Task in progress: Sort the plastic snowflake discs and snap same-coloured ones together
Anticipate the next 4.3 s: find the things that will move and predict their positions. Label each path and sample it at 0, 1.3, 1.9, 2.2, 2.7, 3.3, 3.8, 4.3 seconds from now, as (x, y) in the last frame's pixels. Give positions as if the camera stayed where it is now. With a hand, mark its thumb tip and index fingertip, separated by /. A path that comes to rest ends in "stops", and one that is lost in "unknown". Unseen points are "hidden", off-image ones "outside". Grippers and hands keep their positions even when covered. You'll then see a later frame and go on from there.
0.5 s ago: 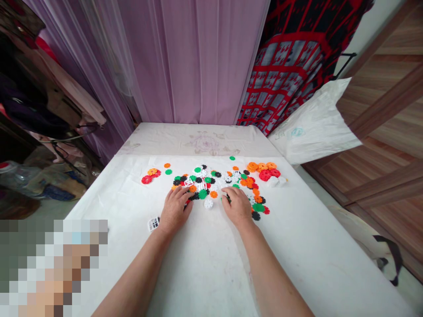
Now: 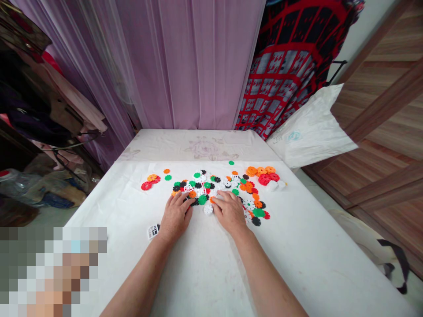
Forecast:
white snowflake disc: hidden hidden hidden (216, 194) (213, 193) (209, 206) hidden hidden
left hand: (190, 207)/(195, 200) (190, 208)/(201, 200) (191, 209)/(199, 203) (198, 209)/(204, 201) (193, 206)/(200, 202) (194, 207)/(199, 202) (194, 207)/(200, 202) (195, 210)/(203, 208)
right hand: (214, 203)/(211, 202) (220, 204)/(216, 203) (227, 208)/(223, 210) (218, 199)/(213, 194) (215, 195)/(212, 192) (212, 209)/(211, 203) stops

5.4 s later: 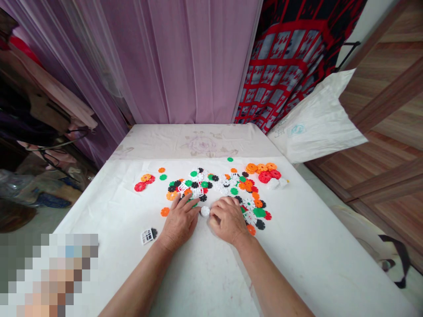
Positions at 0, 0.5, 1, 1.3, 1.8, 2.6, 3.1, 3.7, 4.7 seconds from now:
white snowflake disc: hidden hidden (224, 191) (224, 190) (224, 191) (206, 209) hidden hidden hidden
left hand: (195, 214)/(203, 210) (195, 214)/(202, 210) (195, 213)/(202, 211) (195, 213)/(202, 211) (196, 214)/(202, 211) (196, 214)/(203, 210) (196, 213)/(203, 210) (189, 206)/(193, 194) (189, 207)/(193, 196)
right hand: (214, 215)/(213, 219) (225, 201)/(220, 197) (226, 195)/(228, 193) (225, 193)/(227, 191) (224, 193)/(227, 192) (207, 212)/(206, 209) (239, 188)/(235, 187) (219, 191)/(213, 187) (214, 205)/(211, 197)

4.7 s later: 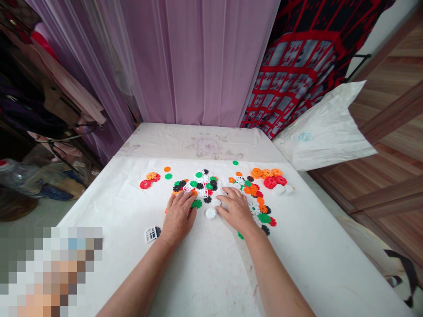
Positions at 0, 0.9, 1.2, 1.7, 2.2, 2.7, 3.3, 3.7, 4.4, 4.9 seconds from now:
white snowflake disc: hidden hidden (215, 201) (214, 202) (211, 208) hidden hidden hidden hidden hidden
white snowflake disc: hidden hidden hidden hidden hidden hidden hidden (234, 189) (225, 197) (211, 211)
right hand: (218, 207)/(215, 199) (212, 215)/(209, 209) (221, 203)/(217, 200) (215, 206)/(215, 200) (212, 212)/(211, 207) (211, 216)/(209, 205) (213, 218)/(209, 210) (236, 198)/(231, 199) (226, 201)/(226, 197) (213, 216)/(211, 210)

